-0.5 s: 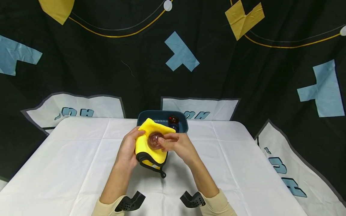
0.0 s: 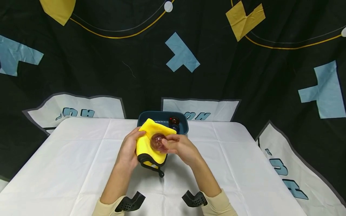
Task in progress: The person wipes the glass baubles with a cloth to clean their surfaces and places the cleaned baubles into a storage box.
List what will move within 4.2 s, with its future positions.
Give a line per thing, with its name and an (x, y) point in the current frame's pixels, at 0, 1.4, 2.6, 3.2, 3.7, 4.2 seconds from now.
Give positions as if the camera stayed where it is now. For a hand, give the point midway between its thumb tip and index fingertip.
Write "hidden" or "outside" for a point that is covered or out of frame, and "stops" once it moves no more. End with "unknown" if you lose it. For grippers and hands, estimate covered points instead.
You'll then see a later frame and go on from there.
yellow cloth with black trim: (151, 145) (135, 138) (125, 136) (124, 136) (124, 136) (129, 138)
purple glass bauble: (158, 142) (167, 115) (163, 122) stops
left hand: (147, 129) (123, 122) (112, 122) (110, 121) (110, 122) (116, 124)
right hand: (162, 141) (169, 112) (163, 119) (161, 122) (162, 121) (168, 117)

